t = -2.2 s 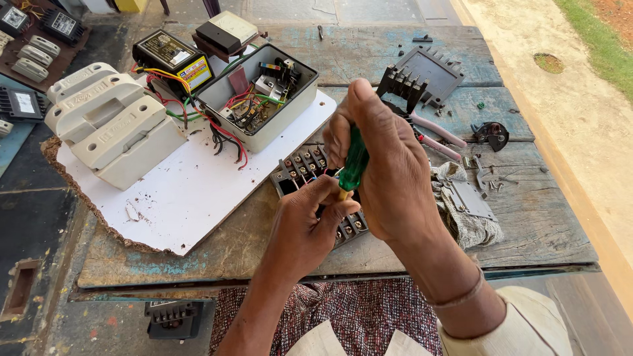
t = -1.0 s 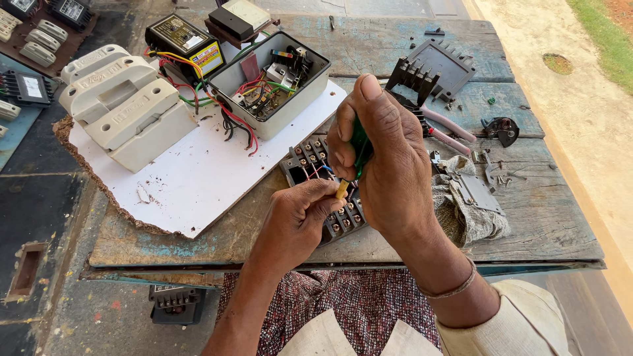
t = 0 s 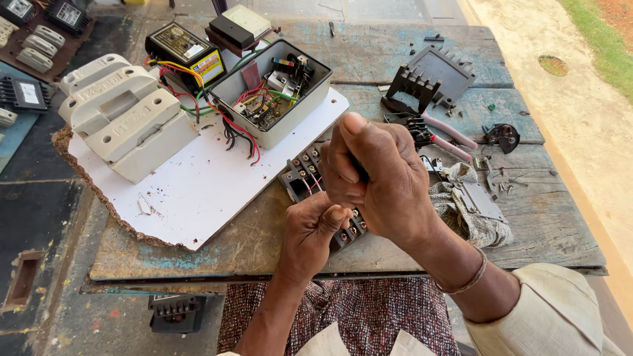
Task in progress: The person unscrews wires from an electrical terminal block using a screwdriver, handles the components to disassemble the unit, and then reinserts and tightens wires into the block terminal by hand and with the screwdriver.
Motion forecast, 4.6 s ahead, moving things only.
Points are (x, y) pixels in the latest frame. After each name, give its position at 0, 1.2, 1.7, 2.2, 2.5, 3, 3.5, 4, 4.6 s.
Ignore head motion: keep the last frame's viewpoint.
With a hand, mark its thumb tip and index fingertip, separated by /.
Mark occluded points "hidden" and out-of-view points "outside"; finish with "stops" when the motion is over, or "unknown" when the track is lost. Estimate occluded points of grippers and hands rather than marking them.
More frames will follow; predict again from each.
green-handled screwdriver: (358, 170) (359, 191) (347, 159) (366, 160) (373, 163) (376, 164) (368, 172) (375, 165) (373, 165)
left hand: (339, 208)/(351, 211) (338, 245)/(291, 169) (335, 233)/(297, 162) (354, 186)/(358, 179) (361, 196)/(366, 188) (359, 193)/(366, 185) (360, 191)/(365, 186) (360, 195)/(363, 185) (364, 196)/(362, 177)
right hand: (362, 117)/(359, 175) (389, 135)/(398, 195) (352, 99)/(344, 140) (396, 87)/(361, 136) (384, 95)/(347, 156) (386, 81)/(353, 144) (387, 104)/(353, 155) (394, 102)/(362, 146) (374, 91)/(351, 139)

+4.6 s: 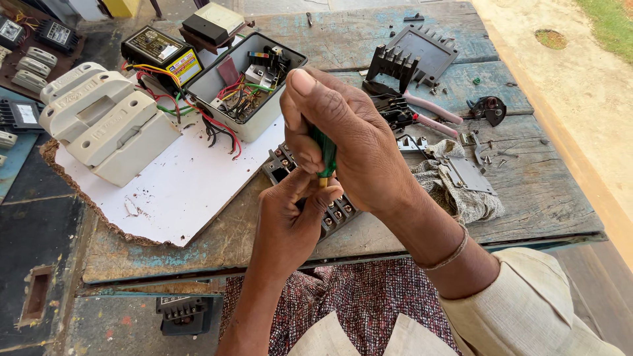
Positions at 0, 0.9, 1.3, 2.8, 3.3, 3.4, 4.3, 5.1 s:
green-handled screwdriver: (325, 153) (318, 160) (314, 148) (327, 139) (353, 133) (351, 133) (348, 142) (325, 141)
left hand: (338, 186)/(336, 167) (339, 187)/(323, 185) (326, 185)/(334, 173) (332, 196)/(328, 184) (320, 220)/(317, 206) (318, 223)/(314, 206) (312, 224)/(311, 203) (311, 221)/(310, 205)
right hand: (312, 79)/(304, 129) (300, 120)/(298, 135) (303, 139)/(290, 86) (318, 185)/(311, 144) (328, 178)/(324, 131) (325, 181)/(322, 139) (319, 188)/(320, 154) (312, 186)/(311, 154)

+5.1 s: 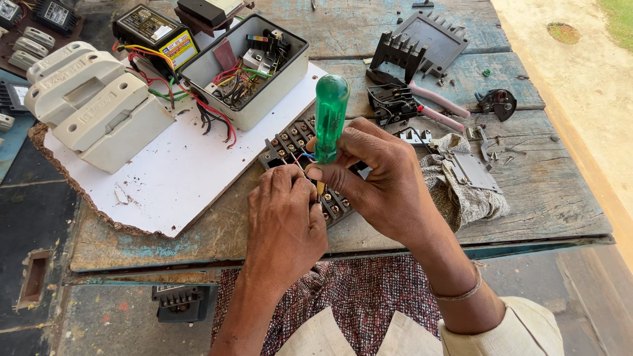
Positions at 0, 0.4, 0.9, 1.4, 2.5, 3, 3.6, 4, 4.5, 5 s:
green-handled screwdriver: (328, 129) (332, 124) (348, 131) (439, 115) (380, 149) (359, 178) (523, 137) (520, 145) (514, 52) (357, 78)
left hand: (311, 212)/(311, 196) (313, 212)/(311, 197) (320, 212)/(312, 191) (318, 205)/(309, 194) (306, 187)/(312, 185) (335, 177)/(338, 179) (482, 184)/(482, 154) (466, 182)/(472, 159) (356, 155)/(363, 134) (328, 167)/(334, 155)
right hand: (314, 176)/(314, 143) (313, 173)/(317, 137) (319, 173)/(321, 120) (386, 149)/(396, 108) (356, 182)/(356, 169) (341, 189)/(350, 171) (500, 152)/(503, 151) (506, 155)/(509, 157) (491, 72)/(482, 58) (339, 100)/(326, 91)

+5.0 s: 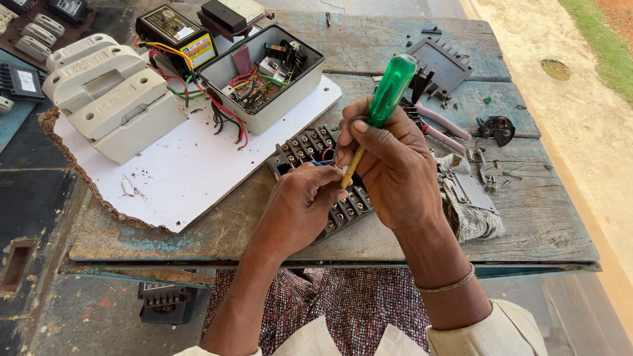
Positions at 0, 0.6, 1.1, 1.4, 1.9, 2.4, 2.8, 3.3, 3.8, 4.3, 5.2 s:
green-handled screwdriver: (383, 105) (377, 128) (354, 135) (357, 134) (361, 133) (347, 128) (375, 143) (368, 132) (364, 129) (361, 130) (371, 135)
left hand: (341, 186)/(348, 174) (349, 192)/(339, 189) (347, 188)/(349, 184) (348, 191)/(347, 178) (348, 190)/(349, 179) (354, 186)/(337, 187) (361, 193)/(342, 186) (351, 189)/(356, 181) (352, 189)/(355, 179) (354, 184)/(355, 184) (360, 188)/(351, 184)
right hand: (364, 124)/(352, 114) (336, 164)/(340, 144) (329, 182)/(331, 161) (331, 181)/(332, 157) (338, 175)/(338, 157) (343, 175)/(349, 121) (416, 47)/(360, 132) (388, 64)/(357, 122) (380, 49)/(341, 114) (388, 54)/(343, 111) (410, 81)/(352, 122)

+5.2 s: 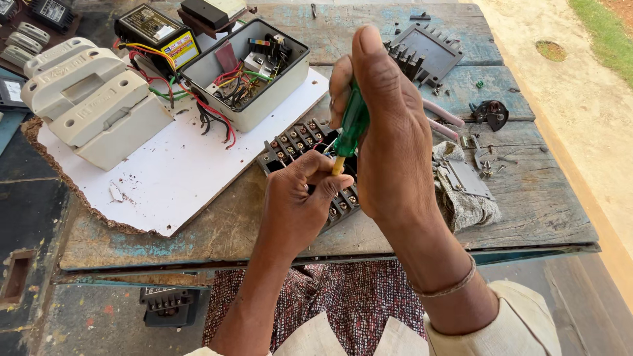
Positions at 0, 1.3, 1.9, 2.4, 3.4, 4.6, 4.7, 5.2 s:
green-handled screwdriver: (351, 127) (461, 154) (471, 163) (476, 167) (468, 212) (579, 171) (579, 140) (393, 94)
left hand: (350, 181)/(340, 176) (326, 208)/(320, 200) (329, 206)/(321, 204) (320, 197)/(316, 198) (430, 173)/(439, 182) (330, 161)/(339, 148) (325, 160)/(335, 147) (342, 172)/(347, 161)
right hand: (387, 67)/(333, 114) (549, 102)/(467, 152) (557, 125)/(475, 166) (567, 130)/(480, 171) (441, 189)/(449, 174) outside/(593, 131) outside/(596, 124) (440, 16)/(393, 66)

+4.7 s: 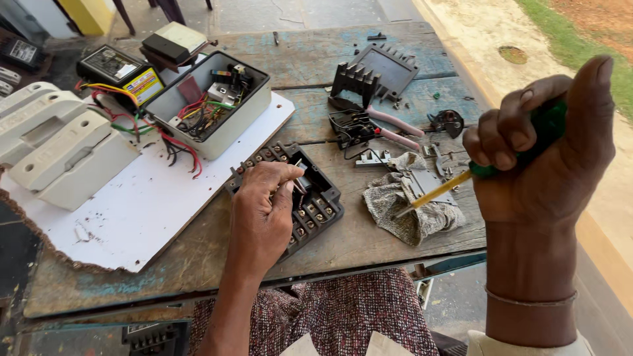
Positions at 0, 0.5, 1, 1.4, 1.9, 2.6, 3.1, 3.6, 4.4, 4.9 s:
green-handled screwdriver: (514, 150) (339, 121) (319, 135) (302, 137) (291, 140) (306, 138) (301, 146) (297, 130) (315, 134) (328, 125)
left hand: (290, 184)/(299, 170) (309, 193)/(314, 181) (303, 195)/(307, 188) (305, 194)/(313, 179) (316, 187)/(301, 190) (313, 190)/(314, 183) (318, 187)/(313, 183) (316, 188)/(306, 175) (315, 194)/(307, 184) (304, 218)/(297, 202)
right hand: (596, 90)/(527, 134) (369, 49)/(337, 95) (341, 66)/(311, 119) (308, 71)/(294, 124) (300, 84)/(286, 126) (328, 60)/(285, 121) (321, 72)/(273, 120) (267, 125)/(268, 112) (290, 173)/(295, 144) (301, 172)/(307, 140)

